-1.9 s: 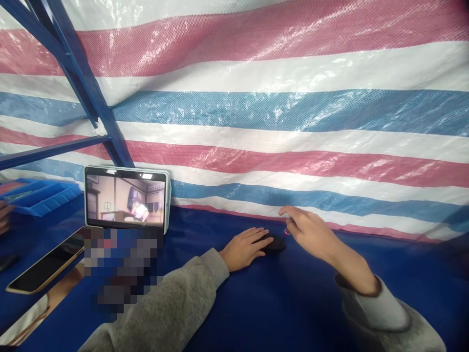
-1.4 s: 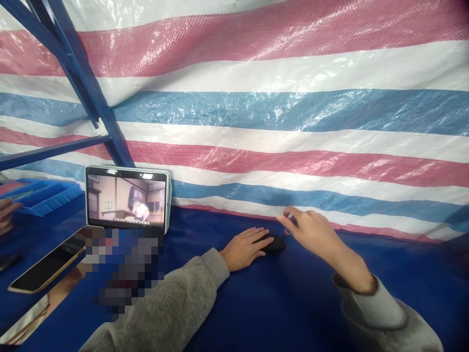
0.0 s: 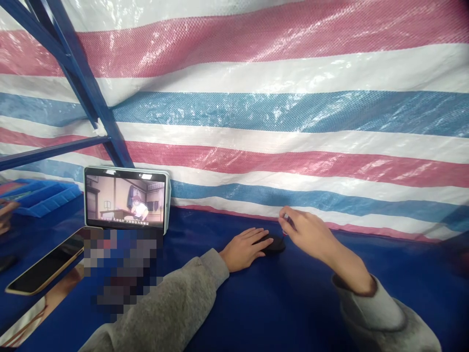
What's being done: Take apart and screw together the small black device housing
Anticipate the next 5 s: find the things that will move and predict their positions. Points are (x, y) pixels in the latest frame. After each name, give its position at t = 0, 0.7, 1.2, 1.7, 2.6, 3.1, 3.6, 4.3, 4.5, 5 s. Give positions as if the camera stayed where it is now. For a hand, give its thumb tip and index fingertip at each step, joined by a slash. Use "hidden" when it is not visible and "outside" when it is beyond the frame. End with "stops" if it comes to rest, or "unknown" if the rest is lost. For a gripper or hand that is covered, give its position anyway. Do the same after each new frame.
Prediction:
small red and clear screwdriver: (285, 227) (288, 227) (274, 262) (260, 272) stops
black mouse top shell: (272, 248) (272, 248) (264, 241) (262, 241) (267, 245) (266, 244) stops
black mouse base: (272, 242) (272, 242) (265, 236) (261, 248) (266, 252) (264, 250) stops
right hand: (284, 220)/(282, 221) (284, 216)/(285, 222) (283, 257)/(274, 258) (269, 261)/(268, 261) (270, 250)/(266, 238) stops

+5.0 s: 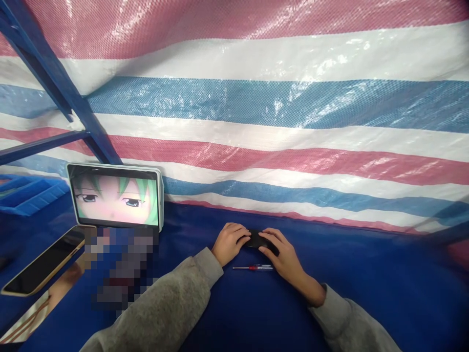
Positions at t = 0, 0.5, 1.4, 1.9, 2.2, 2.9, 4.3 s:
small red and clear screwdriver: (254, 268) (254, 268) (254, 268) (254, 268) (258, 274) (272, 223) (277, 228)
black mouse base: (257, 246) (258, 246) (260, 243) (260, 235) (258, 236) (262, 238) (262, 238)
left hand: (250, 235)/(253, 235) (250, 237)/(251, 239) (249, 234)/(252, 225) (256, 244)/(260, 231) (256, 244)/(259, 229) (258, 249)/(261, 232) (260, 251)/(264, 234)
right hand: (263, 246)/(259, 235) (263, 246)/(259, 235) (265, 245)/(263, 228) (267, 247)/(266, 250) (276, 274)/(269, 270) (275, 220)/(274, 226) (280, 219)/(269, 218)

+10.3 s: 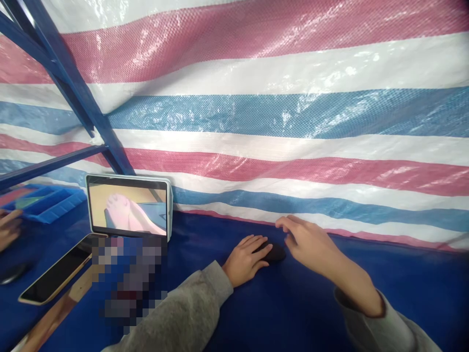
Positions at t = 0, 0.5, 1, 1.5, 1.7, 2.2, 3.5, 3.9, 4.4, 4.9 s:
small red and clear screwdriver: hidden hidden (289, 237) (287, 238) hidden hidden (286, 238) (291, 240) (269, 289) (263, 289)
black mouse top shell: (273, 256) (273, 256) (273, 256) (273, 256) (273, 256) (273, 256) (273, 256) (271, 256) (265, 250) (267, 253)
black mouse base: (273, 250) (273, 250) (273, 250) (273, 250) (273, 250) (273, 250) (273, 250) (271, 249) (265, 243) (266, 261)
left hand: (269, 264)/(274, 246) (270, 265)/(274, 247) (269, 265)/(273, 246) (270, 265)/(275, 247) (270, 265)/(274, 248) (270, 265)/(274, 248) (269, 265)/(274, 247) (267, 265)/(273, 244) (262, 257)/(264, 238) (263, 250)/(264, 242)
right hand: (289, 232)/(278, 229) (290, 233)/(277, 229) (291, 229)/(279, 225) (290, 231)/(279, 227) (285, 229)/(278, 230) (287, 229)/(278, 230) (288, 229)/(277, 227) (290, 232)/(282, 229) (283, 291)/(270, 283) (275, 262)/(270, 244)

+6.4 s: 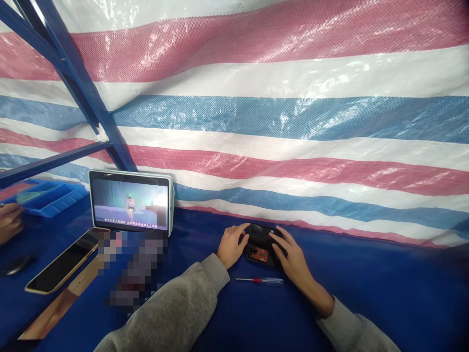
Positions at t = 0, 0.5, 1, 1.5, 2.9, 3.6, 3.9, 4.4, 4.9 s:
small green and brown circuit board: (259, 254) (262, 254) (267, 240) (267, 238) (266, 237) (268, 241) (268, 248) (263, 252) (262, 254)
left hand: (247, 235)/(251, 225) (258, 254)/(261, 246) (258, 245)/(263, 236) (255, 243)/(264, 233) (261, 243)/(258, 229) (262, 249)/(264, 234) (264, 253)/(266, 237) (260, 254)/(259, 245) (259, 257)/(257, 249)
right hand: (275, 244)/(269, 234) (275, 244)/(270, 233) (273, 248)/(273, 235) (272, 247)/(276, 236) (274, 247)/(277, 230) (277, 246)/(275, 243) (277, 247)/(275, 256) (282, 242)/(275, 242) (282, 243)/(275, 242)

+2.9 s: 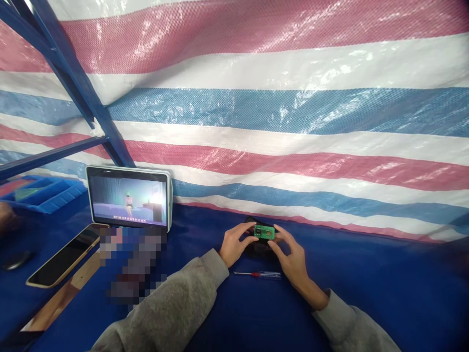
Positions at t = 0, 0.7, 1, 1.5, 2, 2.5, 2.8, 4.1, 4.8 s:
black mouse top shell: (256, 223) (256, 223) (256, 223) (260, 228) (260, 229) (263, 229) (267, 226) (260, 243) (260, 243)
small green and brown circuit board: (265, 232) (266, 236) (266, 243) (261, 246) (261, 249) (260, 248) (262, 247) hidden hidden
left hand: (259, 238)/(256, 224) (260, 244)/(262, 229) (262, 247)/(265, 232) (258, 248)/(257, 240) (257, 251)/(256, 244) (257, 248)/(256, 241) (258, 246)/(256, 224) (258, 258)/(259, 222) (259, 257)/(260, 224)
right hand: (272, 242)/(275, 226) (275, 241)/(273, 238) (275, 242)/(273, 250) (280, 237)/(274, 237) (279, 238)/(273, 237) (272, 237)/(270, 233) (280, 226)/(277, 228) (268, 253)/(257, 236) (270, 254)/(259, 234)

